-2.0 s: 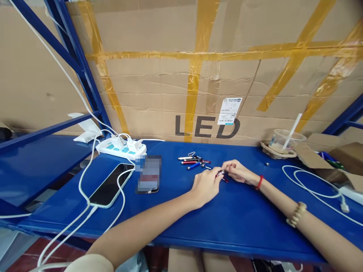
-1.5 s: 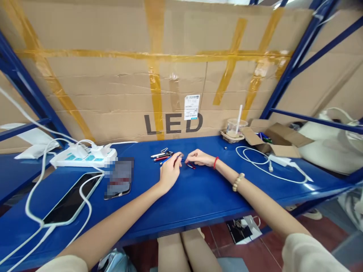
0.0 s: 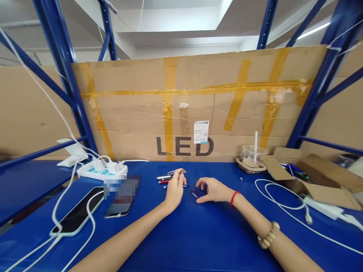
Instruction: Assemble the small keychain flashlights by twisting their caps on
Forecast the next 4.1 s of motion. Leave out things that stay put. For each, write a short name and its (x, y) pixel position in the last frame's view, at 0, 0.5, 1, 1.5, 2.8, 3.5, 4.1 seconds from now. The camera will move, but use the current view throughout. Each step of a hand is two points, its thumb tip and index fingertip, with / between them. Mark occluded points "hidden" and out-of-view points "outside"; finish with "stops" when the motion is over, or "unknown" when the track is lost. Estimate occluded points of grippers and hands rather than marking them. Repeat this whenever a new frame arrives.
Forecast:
red keychain flashlight: (183, 173) (186, 175) (193, 181) (194, 181) (191, 185) (191, 184) (189, 183)
small flashlight cap: (209, 176) (200, 173) (197, 180) (197, 181) hidden hidden hidden
left hand: (184, 172)/(188, 171) (186, 175)/(190, 175) (193, 182)/(198, 183) (195, 183)/(200, 183) (193, 188)/(193, 189) (191, 189)/(197, 182) (191, 188)/(195, 180)
right hand: (198, 201)/(197, 187) (199, 178)/(194, 171) (199, 182)/(196, 182) (198, 184)/(198, 184) (188, 190)/(190, 190) (191, 188)/(193, 186) (191, 187)/(187, 184)

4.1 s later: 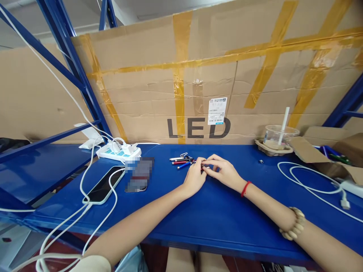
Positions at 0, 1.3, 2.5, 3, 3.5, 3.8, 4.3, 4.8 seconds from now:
small flashlight cap: hidden (208, 160) (210, 161) (210, 162) (213, 166) (212, 167) (212, 165) (208, 163)
left hand: (205, 170)/(208, 162) (210, 165)/(210, 162) (209, 164)/(213, 162) (209, 165)/(212, 167) (214, 170)/(211, 171) (213, 170)/(210, 171) (213, 168)/(211, 168) (209, 166)/(210, 165)
right hand: (205, 168)/(201, 165) (209, 160)/(208, 160) (210, 164)/(209, 161) (213, 165)/(210, 164) (213, 169)/(216, 170) (211, 169)/(214, 170) (212, 166)/(214, 167) (209, 165)/(209, 166)

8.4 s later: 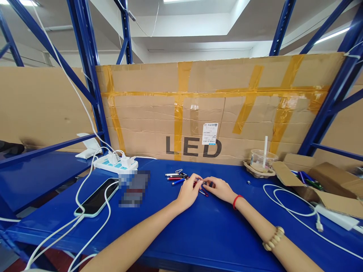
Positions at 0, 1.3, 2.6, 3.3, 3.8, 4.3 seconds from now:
small flashlight cap: hidden hidden (202, 176) (206, 185) hidden hidden
left hand: (201, 180)/(203, 181) (198, 178)/(202, 182) (200, 179)/(204, 181) (205, 187)/(204, 188) (206, 188)/(204, 190) (205, 186)/(209, 181)
right hand: (204, 185)/(202, 183) (203, 184)/(202, 186) (203, 179)/(202, 177) (206, 186)/(209, 189) (204, 187)/(210, 190) (204, 185)/(208, 187)

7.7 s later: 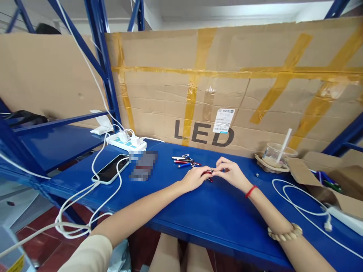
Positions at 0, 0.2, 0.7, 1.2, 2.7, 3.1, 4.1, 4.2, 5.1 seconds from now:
small flashlight cap: (212, 172) (211, 169) (209, 168) (209, 164) (210, 168) (210, 167) (211, 168) (212, 169) hidden
left hand: (212, 174)/(215, 173) (210, 172)/(214, 172) (211, 171)/(213, 170) (208, 168)/(212, 167) (209, 169)/(213, 171) (208, 170)/(212, 164) (210, 170)/(211, 173) stops
right hand: (212, 172)/(215, 175) (211, 172)/(215, 174) (210, 171)/(211, 172) (211, 166)/(209, 166) (210, 170)/(212, 170) (211, 169)/(211, 169) (212, 170)/(211, 168) (212, 171)/(212, 171) (210, 170)/(212, 172)

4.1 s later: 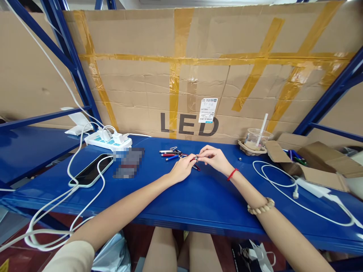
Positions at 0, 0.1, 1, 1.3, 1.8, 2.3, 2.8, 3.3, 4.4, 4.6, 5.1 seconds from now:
left hand: (196, 160)/(197, 163) (196, 161)/(197, 164) (195, 161)/(198, 162) (196, 160)/(198, 161) (195, 160)/(198, 160) (194, 160)/(197, 160) (195, 160)/(198, 160) (194, 159)/(197, 158) stops

